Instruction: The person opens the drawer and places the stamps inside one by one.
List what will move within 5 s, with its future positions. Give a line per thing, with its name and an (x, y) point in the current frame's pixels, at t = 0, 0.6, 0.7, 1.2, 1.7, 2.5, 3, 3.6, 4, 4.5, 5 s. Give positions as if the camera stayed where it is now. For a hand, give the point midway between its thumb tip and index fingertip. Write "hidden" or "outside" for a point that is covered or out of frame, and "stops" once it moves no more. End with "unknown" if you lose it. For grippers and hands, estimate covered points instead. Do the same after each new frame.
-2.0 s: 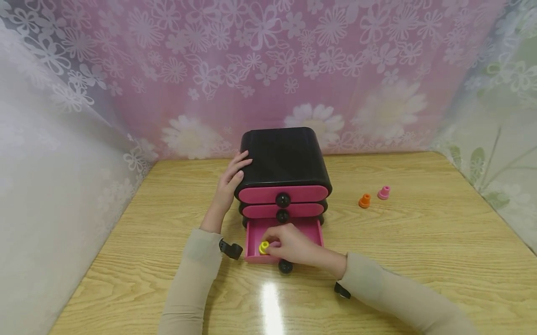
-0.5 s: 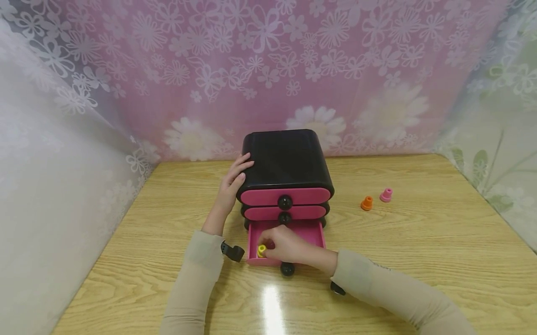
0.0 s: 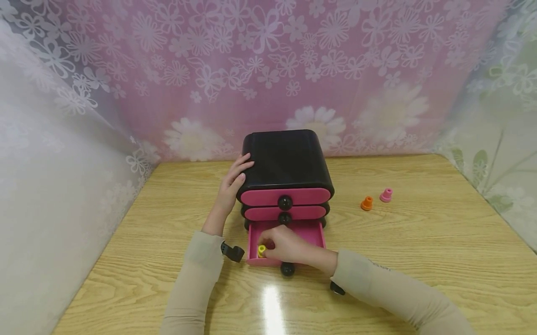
right hand: (266, 251) (273, 248) (276, 247) (298, 241) (320, 233) (351, 210) (369, 193) (372, 193) (372, 200) stops

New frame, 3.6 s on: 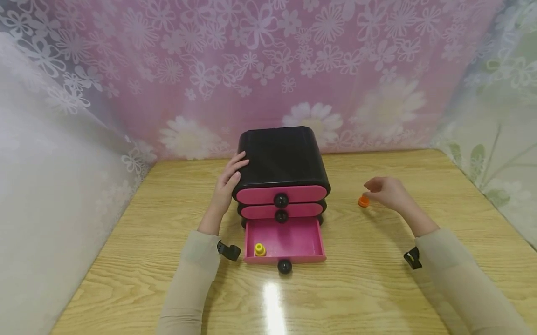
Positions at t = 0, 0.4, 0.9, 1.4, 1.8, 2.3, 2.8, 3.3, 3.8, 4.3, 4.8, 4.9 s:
orange stamp: (363, 201) (365, 200) (365, 203) (364, 202) (361, 206) (337, 228) (309, 239) (294, 239) (285, 244) stops
right hand: (369, 189) (369, 197) (370, 199) (371, 200) (368, 205) (344, 227) (316, 238) (301, 237) (290, 242) stops

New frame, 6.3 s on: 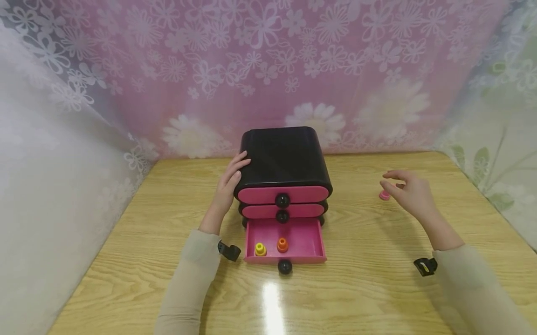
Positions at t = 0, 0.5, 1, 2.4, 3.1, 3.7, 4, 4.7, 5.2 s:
pink stamp: (384, 195) (384, 195) (386, 193) (362, 207) (351, 218) (335, 227) (325, 229) (312, 235) (309, 239)
right hand: (386, 179) (391, 183) (390, 189) (369, 205) (358, 217) (341, 224) (333, 227) (315, 232) (312, 238)

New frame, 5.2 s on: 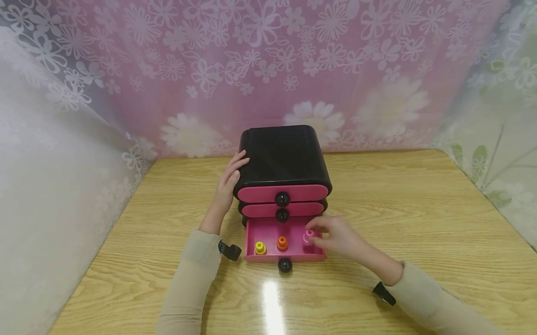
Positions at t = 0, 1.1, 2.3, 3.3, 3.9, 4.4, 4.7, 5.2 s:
pink drawer with black knob: (284, 241) (284, 241) (284, 241) (284, 241) (284, 239) (283, 229) (283, 227) (283, 225)
right hand: (312, 236) (310, 244) (299, 277) (298, 273) (296, 269) (295, 247) (297, 242) (297, 235)

